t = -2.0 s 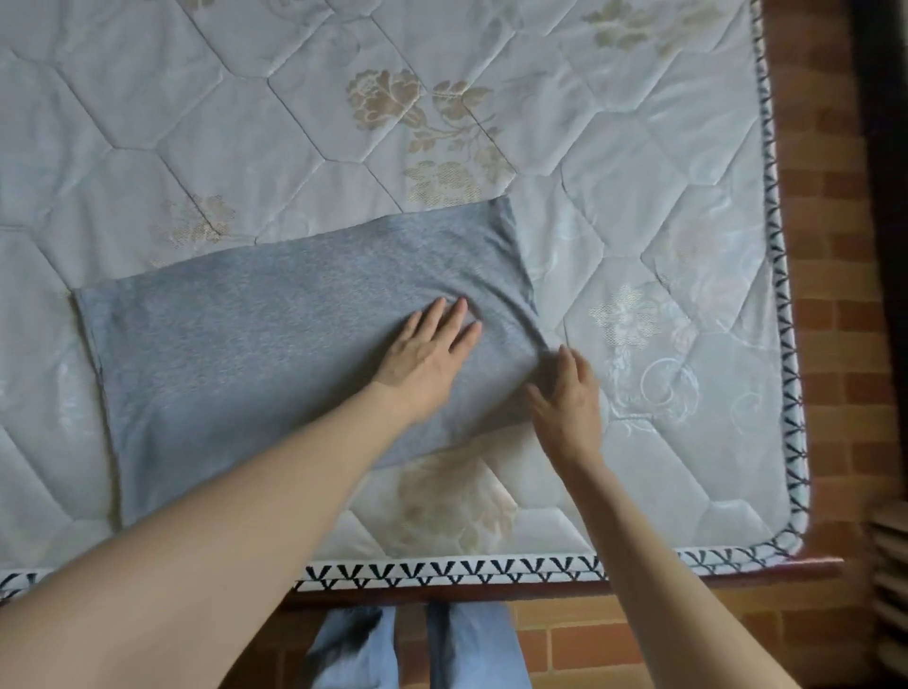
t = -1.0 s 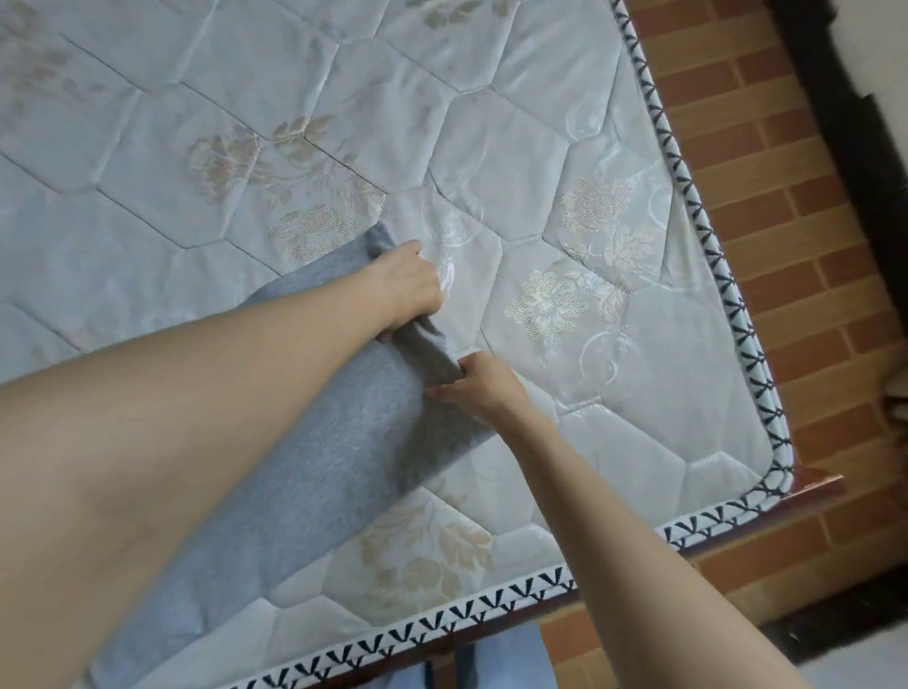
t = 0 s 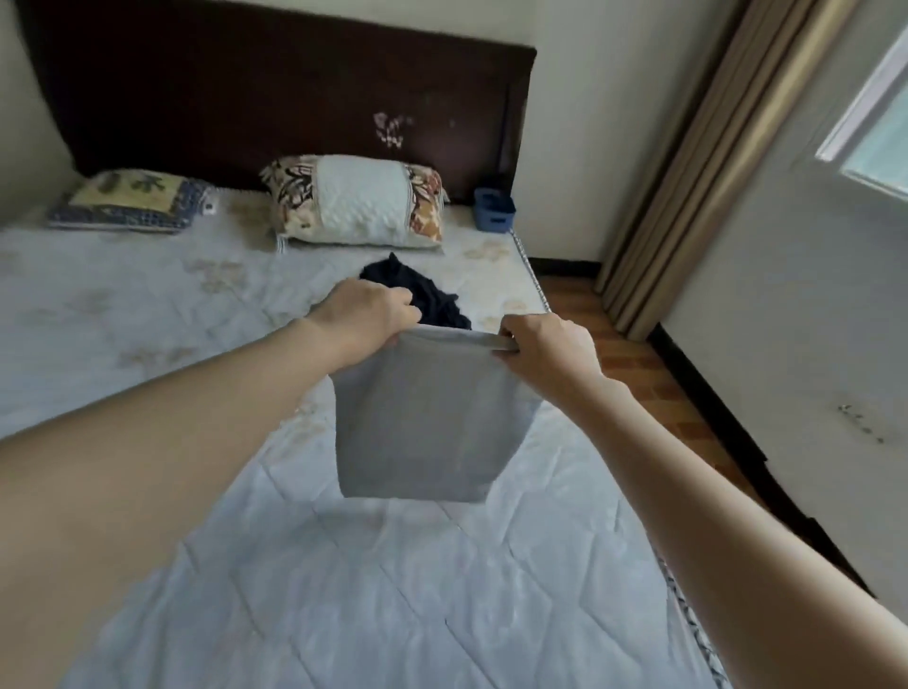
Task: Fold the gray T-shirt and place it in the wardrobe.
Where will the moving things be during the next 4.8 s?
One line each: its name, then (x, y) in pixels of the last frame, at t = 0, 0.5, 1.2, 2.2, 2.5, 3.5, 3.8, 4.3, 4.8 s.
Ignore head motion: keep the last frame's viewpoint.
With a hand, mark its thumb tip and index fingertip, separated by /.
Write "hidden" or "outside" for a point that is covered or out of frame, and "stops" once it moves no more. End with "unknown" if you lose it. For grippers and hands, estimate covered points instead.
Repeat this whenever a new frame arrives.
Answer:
gray T-shirt: (430, 412) (468, 453) outside (459, 658) (456, 649) (457, 630) (462, 635) (458, 628) (457, 637)
left hand: (377, 315)/(389, 321) (408, 444)/(414, 439) outside (422, 595)/(420, 591) (417, 576)/(419, 571) (468, 614)/(470, 584) (447, 601)/(444, 567) (449, 659)/(448, 616) (381, 667)/(365, 624)
right hand: (501, 342)/(507, 338) (509, 452)/(515, 446) outside (516, 620)/(528, 609) (516, 592)/(518, 587) (483, 577)/(483, 563) (504, 596)/(510, 564) (457, 654)/(464, 615) outside/(548, 658)

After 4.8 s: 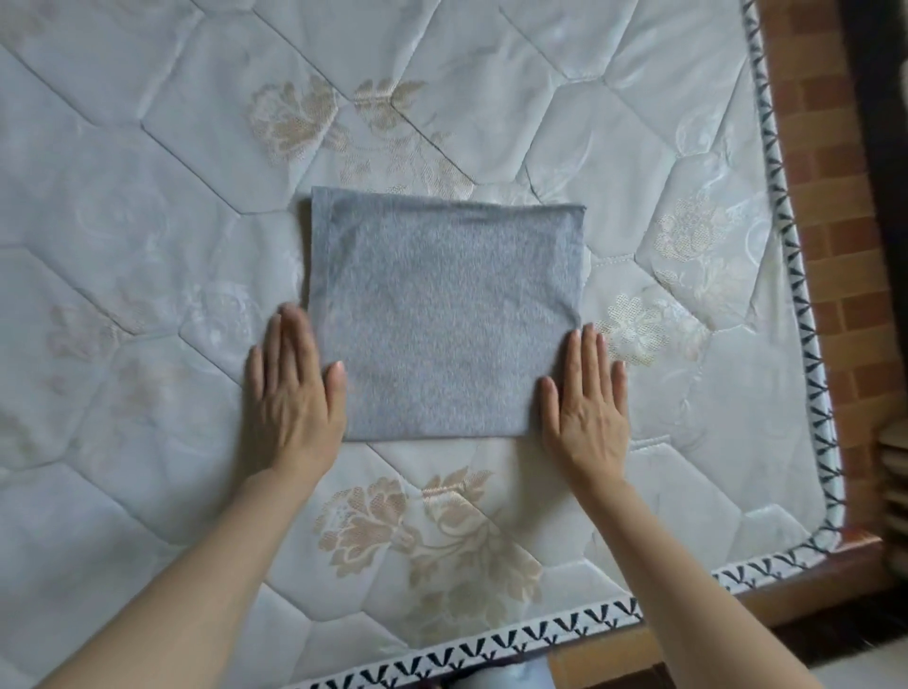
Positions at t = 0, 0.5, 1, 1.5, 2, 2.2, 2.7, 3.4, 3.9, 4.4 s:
left hand: (335, 362)/(301, 311) (330, 279)/(320, 300) (351, 262)/(344, 281) (215, 221)/(232, 287) unknown
right hand: (549, 375)/(577, 333) (548, 280)/(574, 322) (557, 273)/(565, 313) (649, 212)/(664, 283) unknown

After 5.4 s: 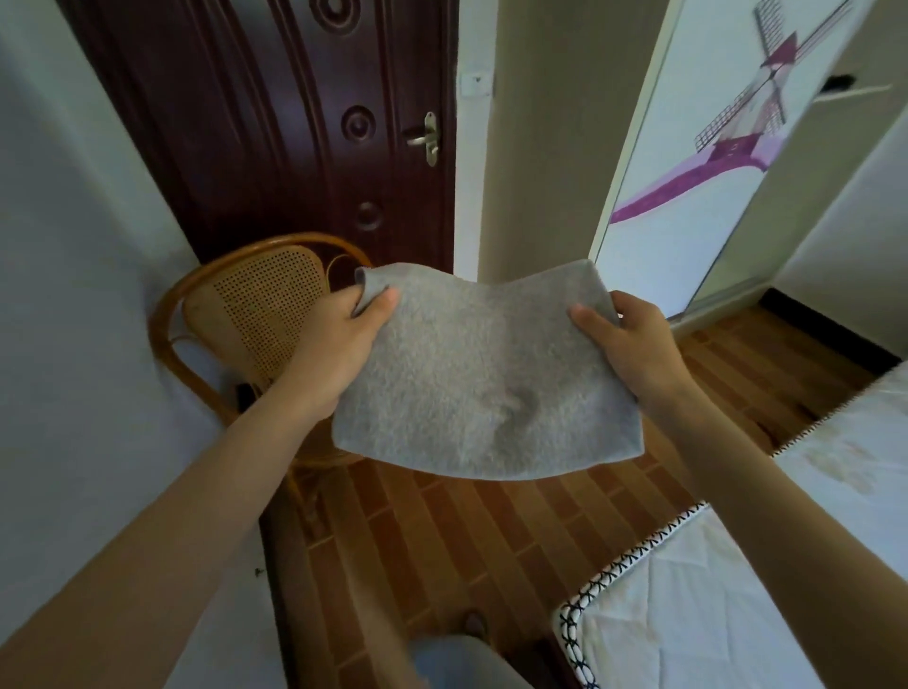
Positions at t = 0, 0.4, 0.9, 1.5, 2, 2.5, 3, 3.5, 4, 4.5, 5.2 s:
gray T-shirt: (488, 374) (572, 220) (709, 171) (838, 165) outside outside outside outside (876, 52) (827, 56) (835, 58)
left hand: (397, 285)/(409, 291) (535, 143)/(541, 157) (691, 98)/(681, 120) (838, 102)/(832, 114) outside outside outside outside (836, 41)/(841, 42) (789, 50)/(787, 52) (825, 55)/(798, 66)
right hand: (575, 297)/(572, 302) (645, 184)/(640, 195) (792, 148)/(790, 160) outside outside outside outside outside (886, 43)/(885, 46) (829, 43)/(824, 47) (834, 64)/(828, 68)

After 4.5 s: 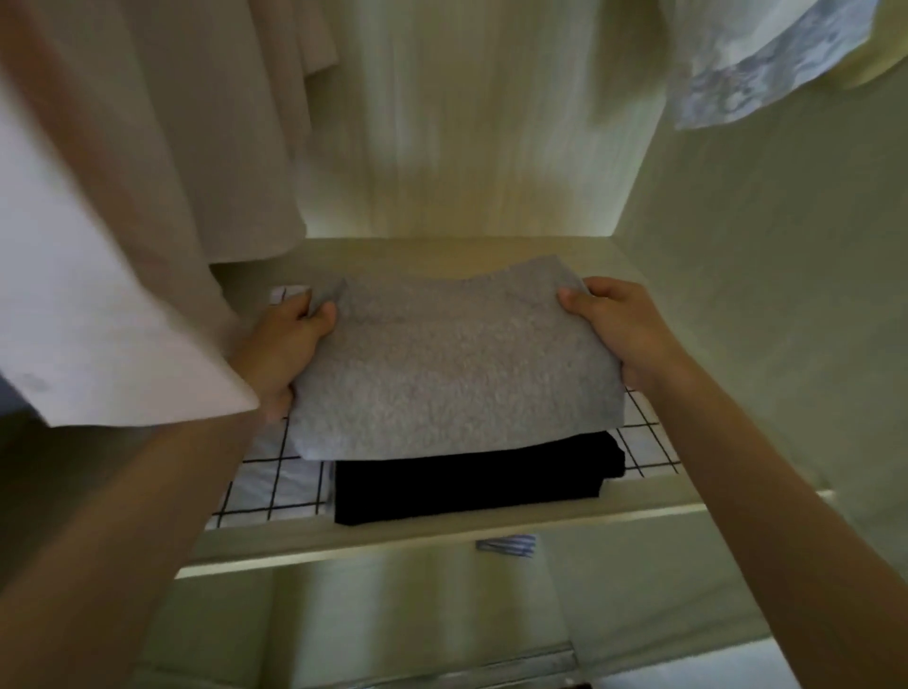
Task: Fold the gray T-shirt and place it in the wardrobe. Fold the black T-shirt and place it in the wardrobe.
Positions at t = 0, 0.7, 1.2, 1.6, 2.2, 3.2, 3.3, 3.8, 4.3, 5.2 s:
gray T-shirt: (454, 364) (472, 391) (472, 409) (458, 406) (463, 412) (469, 410) (469, 410) (469, 410) (469, 410) hidden
left hand: (336, 298)/(351, 299) (393, 378)/(373, 359) (374, 360)/(356, 389) (367, 313)/(368, 313) (449, 316)/(456, 308) (390, 392)/(356, 353) (358, 395)/(321, 363) (398, 454)/(361, 407) (354, 634)/(316, 560) unknown
right hand: (560, 292)/(551, 296) (566, 371)/(557, 373) (565, 371)/(569, 393) (532, 309)/(529, 327) (471, 319)/(460, 311) (517, 358)/(526, 319) (544, 361)/(562, 325) (539, 429)/(534, 380) (499, 483)/(469, 459) unknown

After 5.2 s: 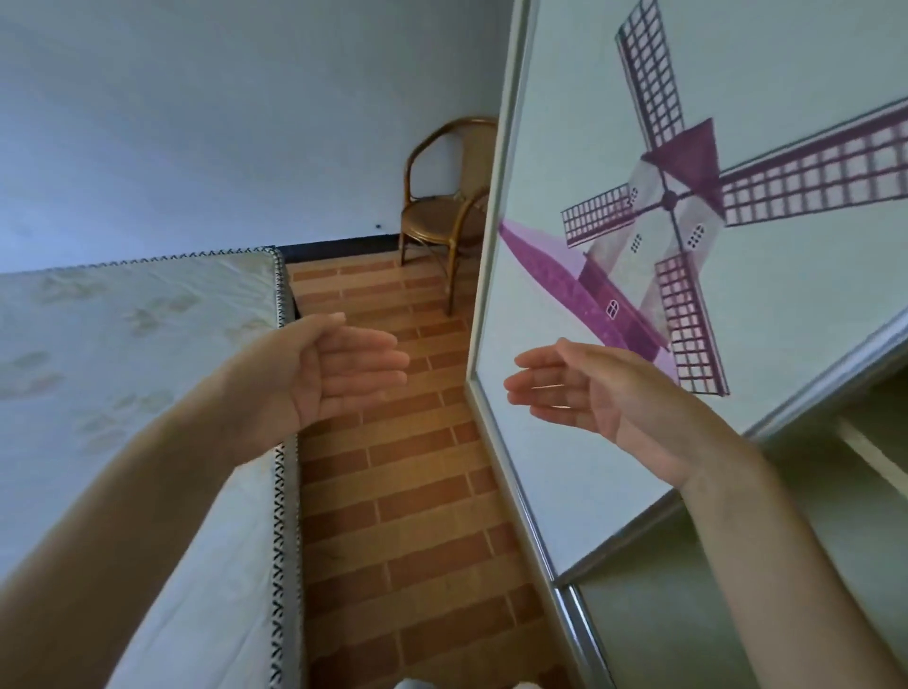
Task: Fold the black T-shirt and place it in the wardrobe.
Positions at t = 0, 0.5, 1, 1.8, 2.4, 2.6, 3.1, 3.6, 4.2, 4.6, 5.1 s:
left hand: (345, 323)/(395, 352) (275, 236)/(313, 249) (315, 131)/(341, 145) (278, 56)/(296, 67) (246, 40)/(261, 48) (222, 45)/(239, 55) (127, 35)/(146, 43) (26, 49)/(40, 51) outside outside outside
right hand: (556, 346)/(518, 366) (430, 222)/(405, 242) (417, 121)/(396, 137) (339, 51)/(327, 66) (301, 27)/(293, 38) (275, 30)/(269, 42) (173, 22)/(170, 32) (58, 30)/(59, 42) outside outside outside

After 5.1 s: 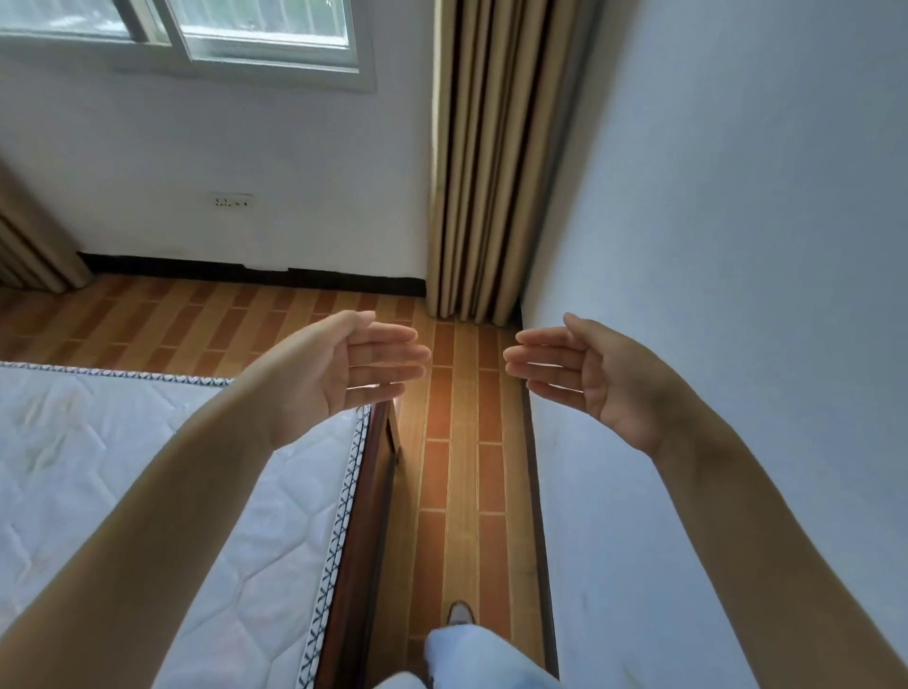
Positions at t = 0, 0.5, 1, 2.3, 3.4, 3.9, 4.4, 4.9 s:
left hand: (373, 319)/(417, 343) (357, 174)/(389, 194) (326, 99)/(351, 116) (139, 88)/(163, 96) outside outside outside outside
right hand: (566, 319)/(518, 342) (490, 165)/(458, 189) (442, 95)/(417, 116) (190, 45)/(189, 69) outside outside outside outside

